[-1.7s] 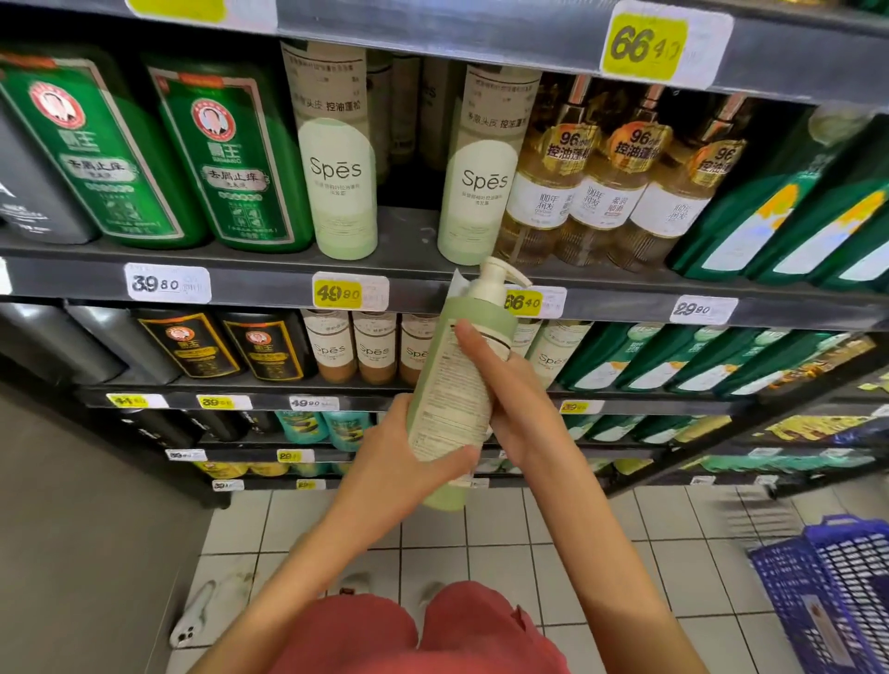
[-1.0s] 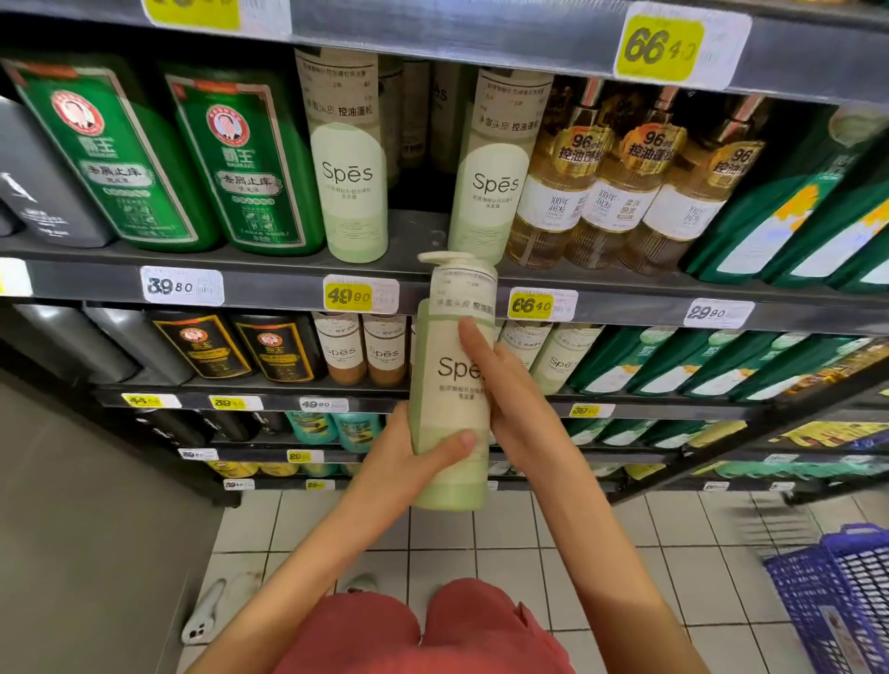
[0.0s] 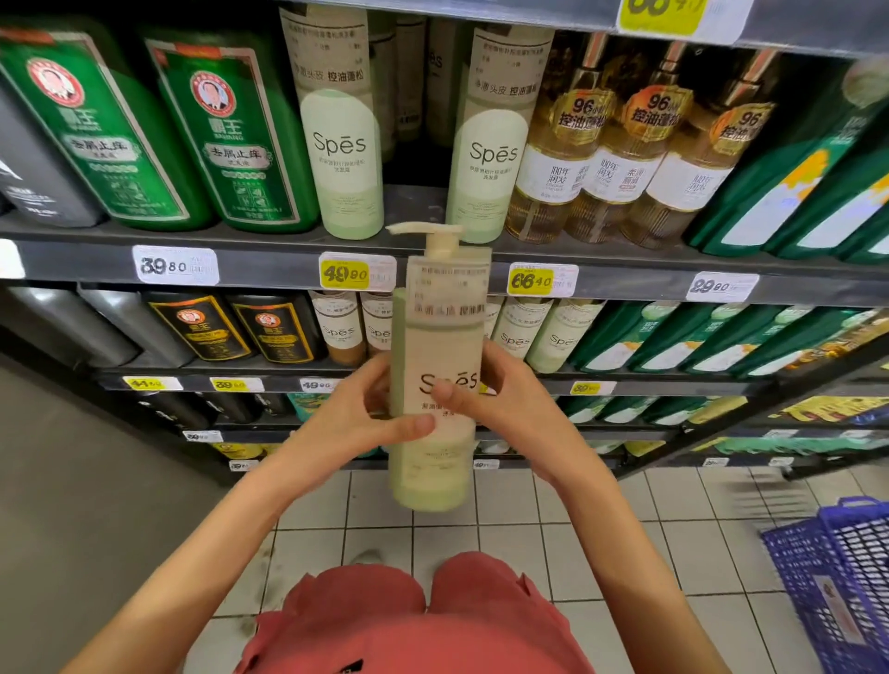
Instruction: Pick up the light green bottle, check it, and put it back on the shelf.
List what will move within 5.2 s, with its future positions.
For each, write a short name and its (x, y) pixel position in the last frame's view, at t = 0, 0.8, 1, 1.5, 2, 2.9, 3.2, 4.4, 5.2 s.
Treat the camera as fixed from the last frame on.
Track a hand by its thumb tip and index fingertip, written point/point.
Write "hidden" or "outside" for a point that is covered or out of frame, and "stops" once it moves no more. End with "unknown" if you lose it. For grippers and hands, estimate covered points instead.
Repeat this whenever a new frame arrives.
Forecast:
light green Spes pump bottle: (439, 375) (419, 321) (417, 231) (405, 168) (414, 153) (414, 138) (410, 137) (397, 119) (397, 119)
left hand: (450, 421)/(434, 356) (430, 349)/(413, 314) (420, 255)/(412, 236) (387, 206)/(373, 170) (397, 197)/(386, 156) (373, 218)/(381, 196) (354, 218)/(362, 200) (302, 246)/(317, 232) (284, 264)/(297, 248)
right hand: (421, 390)/(431, 346) (426, 320)/(413, 296) (418, 254)/(418, 230) (398, 195)/(445, 155) (402, 192)/(456, 147) (398, 203)/(442, 184) (399, 197)/(443, 182) (341, 102)/(372, 72) (289, 108)/(332, 75)

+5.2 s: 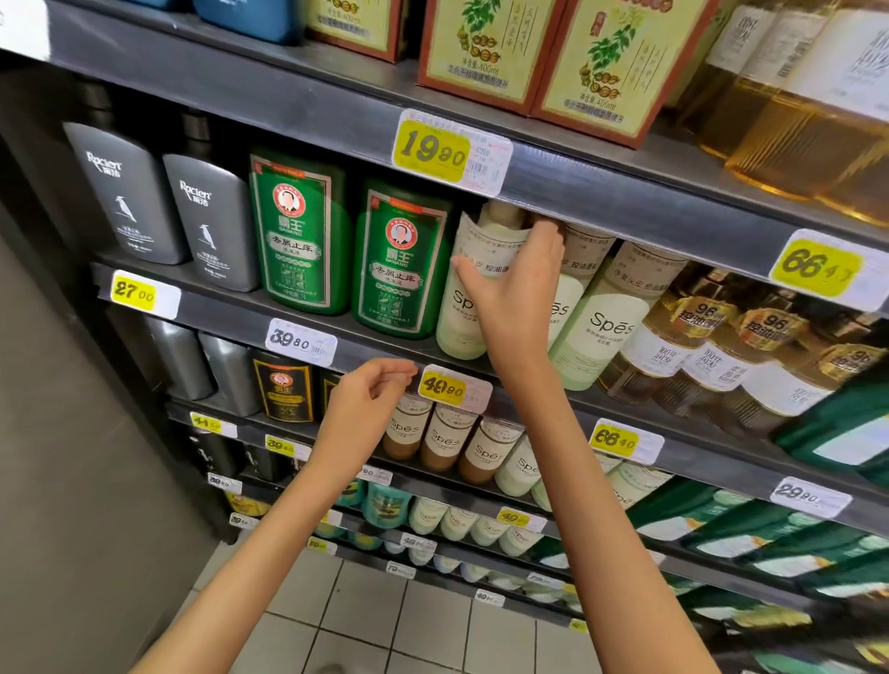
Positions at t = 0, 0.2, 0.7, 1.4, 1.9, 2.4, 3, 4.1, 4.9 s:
light green Spes pump bottle: (475, 285) (475, 285) (475, 342) (457, 500) (455, 508) (468, 495) (453, 499) (422, 563) (454, 456)
left hand: (402, 372)/(417, 362) (403, 374)/(419, 365) (467, 443)/(405, 361) (465, 579)/(454, 520) (468, 576)/(444, 524) (487, 567)/(461, 518) (460, 516)/(464, 498) (422, 534)/(440, 549) (454, 500)/(448, 446)
right hand: (458, 259)/(501, 243) (444, 282)/(495, 228) (450, 311)/(504, 279) (487, 441)/(433, 430) (465, 446)/(442, 448) (470, 446)/(469, 428) (463, 468)/(449, 454) (418, 513)/(419, 546) (451, 497)/(443, 451)

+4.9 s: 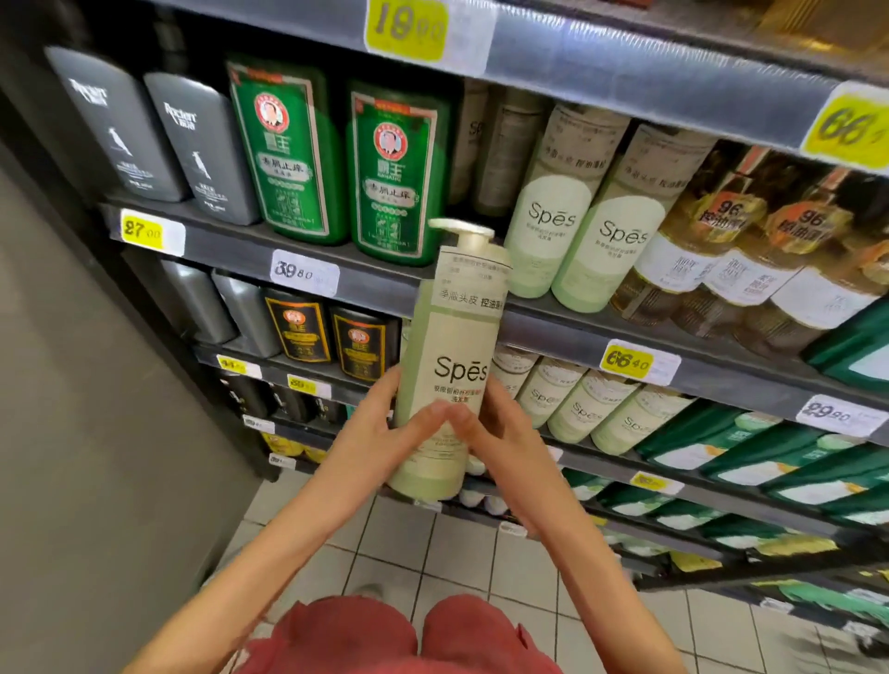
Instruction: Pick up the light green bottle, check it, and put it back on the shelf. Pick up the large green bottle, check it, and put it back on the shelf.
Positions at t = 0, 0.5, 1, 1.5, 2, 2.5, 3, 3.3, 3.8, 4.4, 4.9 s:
light green Spes pump bottle: (450, 368) (485, 237) (476, 214) (479, 206) (484, 202) (487, 198) (491, 181) stops
left hand: (448, 406)/(446, 360) (452, 265)/(447, 221) (442, 247)/(436, 194) (449, 245)/(441, 212) (432, 268)/(441, 234) (438, 271)/(446, 235) (350, 242)/(355, 215) (315, 238)/(321, 214) (295, 246)/(305, 219) (299, 265)/(307, 240) (279, 281)/(288, 256)
right hand: (447, 406)/(443, 368) (469, 261)/(483, 243) (456, 237)/(489, 214) (460, 244)/(506, 220) (467, 267)/(495, 255) (492, 276)/(499, 256) (416, 151)/(442, 122) (386, 118)/(427, 129) (376, 129)/(407, 145) (354, 134)/(418, 114) (342, 145)/(416, 130)

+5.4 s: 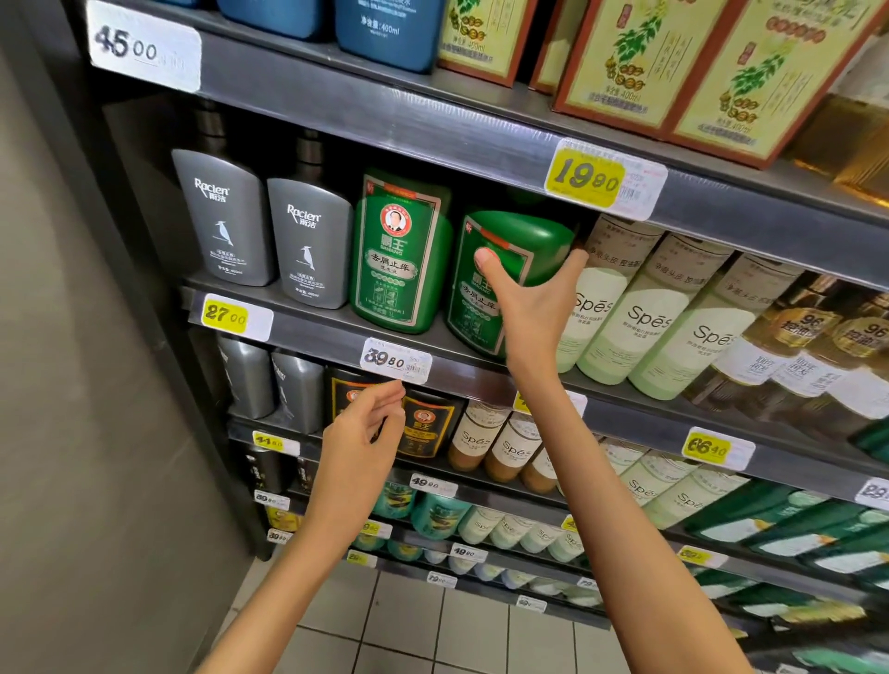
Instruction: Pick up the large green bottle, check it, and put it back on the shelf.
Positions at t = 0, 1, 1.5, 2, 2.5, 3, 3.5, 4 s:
large dark green Bawang pump bottle: (501, 282) (520, 456) (621, 512) (676, 580) (631, 580) (589, 559) (556, 558) (514, 580)
left hand: (399, 407)/(402, 375) (522, 502)/(506, 456) (629, 547)/(613, 503) (676, 615)/(693, 614) (620, 571)/(621, 579) (592, 619)/(581, 552) (552, 567)/(561, 549) (518, 600)/(513, 549)
right hand: (476, 250)/(536, 251) (550, 393)/(534, 386) (676, 463)/(645, 439) (789, 537)/(753, 529) (692, 539)/(667, 516) (656, 491)/(640, 502) (586, 490)/(587, 493) (537, 588)/(528, 549)

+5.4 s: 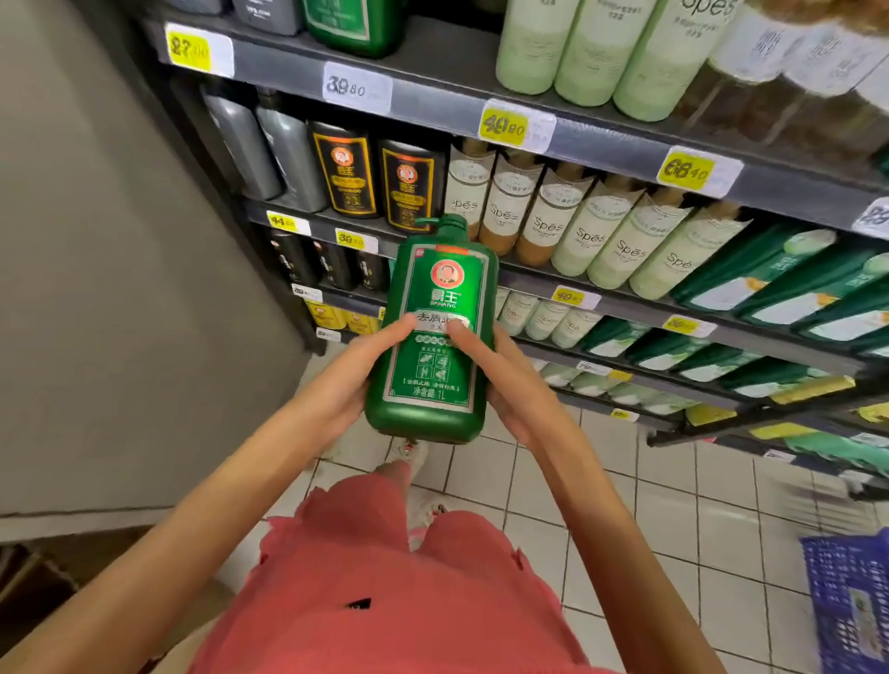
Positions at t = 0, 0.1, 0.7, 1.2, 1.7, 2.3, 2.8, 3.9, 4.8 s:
large dark green Bawang pump bottle: (435, 333) (435, 318) (422, 45) outside outside outside outside outside outside
large dark green Bawang pump bottle: (354, 17) (354, 17) (354, 17) (354, 17) (354, 17) (354, 17) (354, 17) (354, 17) outside
left hand: (419, 324)/(440, 326) (418, 311)/(437, 312) (415, 84)/(415, 62) (433, 5)/outside outside (432, 53)/outside (430, 50)/outside (280, 4)/outside outside
right hand: (445, 331)/(446, 308) (449, 325)/(452, 290) (435, 60)/(455, 77) outside outside (462, 51)/(502, 14) (465, 60)/(500, 23) outside outside

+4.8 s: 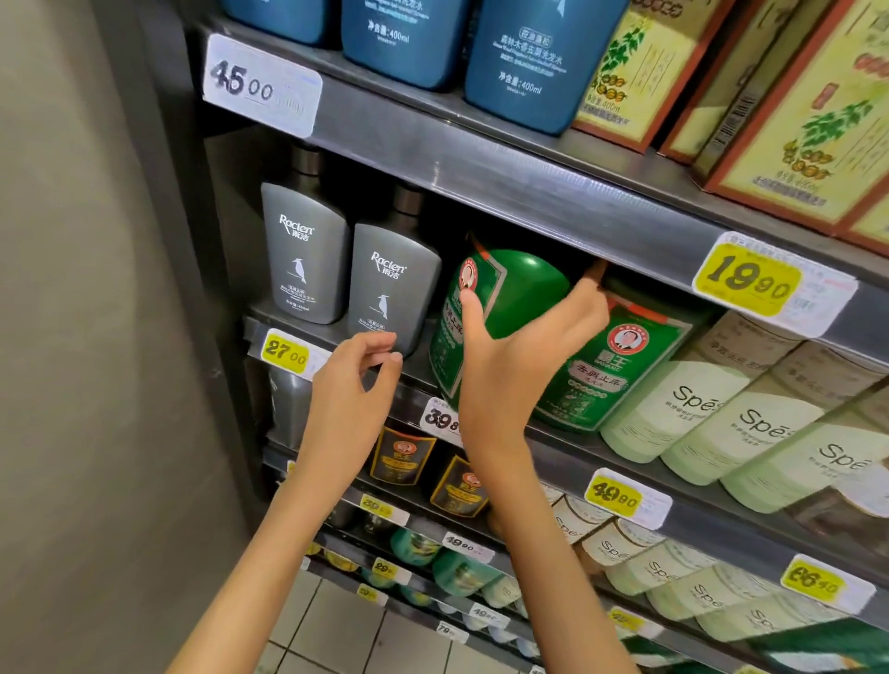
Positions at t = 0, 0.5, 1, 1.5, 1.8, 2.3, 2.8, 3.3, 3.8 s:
large dark green Bawang pump bottle: (493, 320) (493, 317) (489, 426) (517, 609) outside (478, 632) (499, 600) stops
left hand: (393, 353)/(399, 330) (388, 364)/(395, 345) (462, 427)/(472, 423) (537, 672)/(512, 579) outside/(497, 645) outside/(472, 593) (480, 613)/(444, 571) outside/(485, 557) (540, 669)/(487, 592)
right hand: (464, 288)/(561, 276) (435, 316)/(537, 309) (480, 443)/(518, 411) (541, 633)/(532, 558) (588, 656)/(526, 581) (510, 561)/(517, 522) (552, 551)/(509, 535) (568, 579)/(541, 532) (515, 593)/(499, 557)

